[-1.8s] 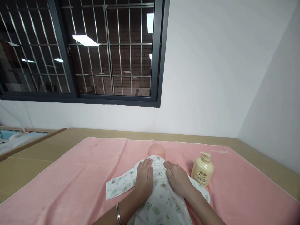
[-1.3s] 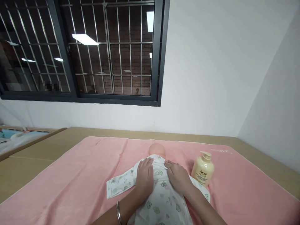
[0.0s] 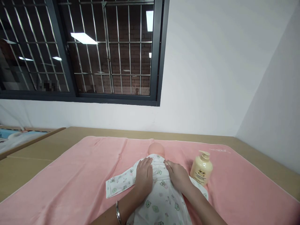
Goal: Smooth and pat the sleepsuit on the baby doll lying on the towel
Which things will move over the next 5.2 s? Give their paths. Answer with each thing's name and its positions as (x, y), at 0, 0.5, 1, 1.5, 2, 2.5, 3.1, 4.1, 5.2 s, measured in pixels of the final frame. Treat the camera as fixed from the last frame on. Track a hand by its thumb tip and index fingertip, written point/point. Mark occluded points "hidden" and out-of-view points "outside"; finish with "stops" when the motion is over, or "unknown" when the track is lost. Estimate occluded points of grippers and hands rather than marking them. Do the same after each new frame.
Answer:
white patterned baby sleepsuit: (159, 194) (159, 193) (158, 194) (158, 194) (158, 194) (158, 194) (157, 195) (155, 193) (156, 184)
left hand: (149, 164)/(154, 160) (150, 165)/(154, 159) (147, 167)/(153, 159) (146, 169)/(152, 158) (150, 165)/(154, 156) (148, 168)/(153, 159) (147, 170)/(153, 159) (161, 181)/(165, 164) (158, 198)/(177, 181)
right hand: (166, 162)/(163, 167) (164, 162)/(162, 163) (164, 163)/(161, 162) (163, 164)/(162, 161) (163, 164)/(162, 161) (163, 164)/(162, 160) (163, 165)/(162, 161) (148, 185)/(157, 195) (149, 200)/(143, 188)

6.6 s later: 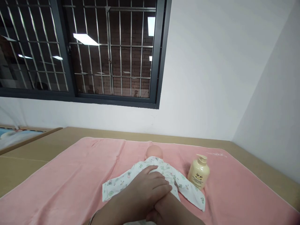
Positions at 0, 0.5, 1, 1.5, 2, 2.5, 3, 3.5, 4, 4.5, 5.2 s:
white patterned baby sleepsuit: (153, 188) (153, 188) (153, 188) (153, 199) (153, 200) (154, 199) (152, 201) (152, 201) (151, 195) (153, 189) (152, 193)
left hand: (158, 201)/(171, 190) (158, 193)/(168, 187) (155, 190)/(168, 183) (149, 167)/(148, 160) (150, 168)/(147, 161) (151, 168)/(148, 160) (150, 166)/(148, 162) (150, 168)/(149, 161) (150, 165)/(149, 160) (149, 167)/(148, 160) (148, 163)/(147, 155)
right hand: (147, 212)/(143, 200) (146, 204)/(142, 199) (145, 198)/(143, 195) (159, 168)/(159, 160) (156, 175)/(157, 164) (156, 173)/(158, 163) (156, 175)/(158, 166) (155, 174)/(157, 163) (156, 175)/(158, 165) (159, 173)/(158, 164) (159, 172)/(160, 161)

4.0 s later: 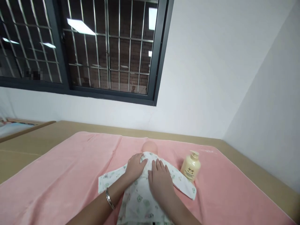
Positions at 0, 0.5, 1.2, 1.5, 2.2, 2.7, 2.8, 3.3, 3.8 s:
white patterned baby sleepsuit: (146, 187) (147, 182) (147, 185) (147, 187) (151, 191) (152, 191) stops
left hand: (145, 159)/(144, 155) (145, 162)/(144, 155) (144, 157)/(143, 150) (141, 159)/(136, 142) (148, 160)/(145, 146) (156, 175)/(153, 148) (156, 178)/(154, 150) (157, 186)/(159, 155) (164, 171)/(167, 148)
right hand: (151, 168)/(153, 159) (154, 167)/(153, 159) (154, 166)/(155, 156) (154, 166)/(155, 156) (172, 160)/(166, 147) (175, 160)/(169, 147) (174, 161)/(169, 147) (164, 175)/(166, 147) (206, 150)/(204, 138)

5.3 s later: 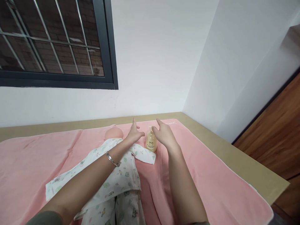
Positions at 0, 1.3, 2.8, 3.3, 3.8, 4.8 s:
right hand: (154, 126)/(156, 118) (154, 127)/(153, 121) (127, 140)/(138, 148) (123, 139)/(129, 142) (133, 146)/(134, 144) (135, 148)/(133, 142)

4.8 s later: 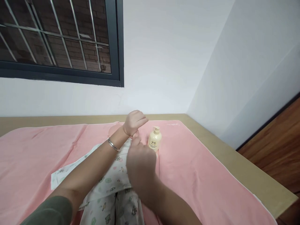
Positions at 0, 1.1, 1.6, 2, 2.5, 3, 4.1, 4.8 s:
left hand: (139, 137)/(147, 124) (149, 114)/(149, 120) (142, 120)/(150, 123) (124, 125)/(131, 118) (100, 128)/(114, 124) (107, 138)/(111, 136) (109, 143)/(113, 140) (115, 146)/(113, 139)
right hand: (138, 147)/(136, 141) (162, 128)/(160, 121) (152, 134)/(152, 125) (111, 144)/(118, 124) (87, 156)/(97, 135) (112, 147)/(112, 141) (110, 151)/(109, 154) (120, 142)/(120, 146)

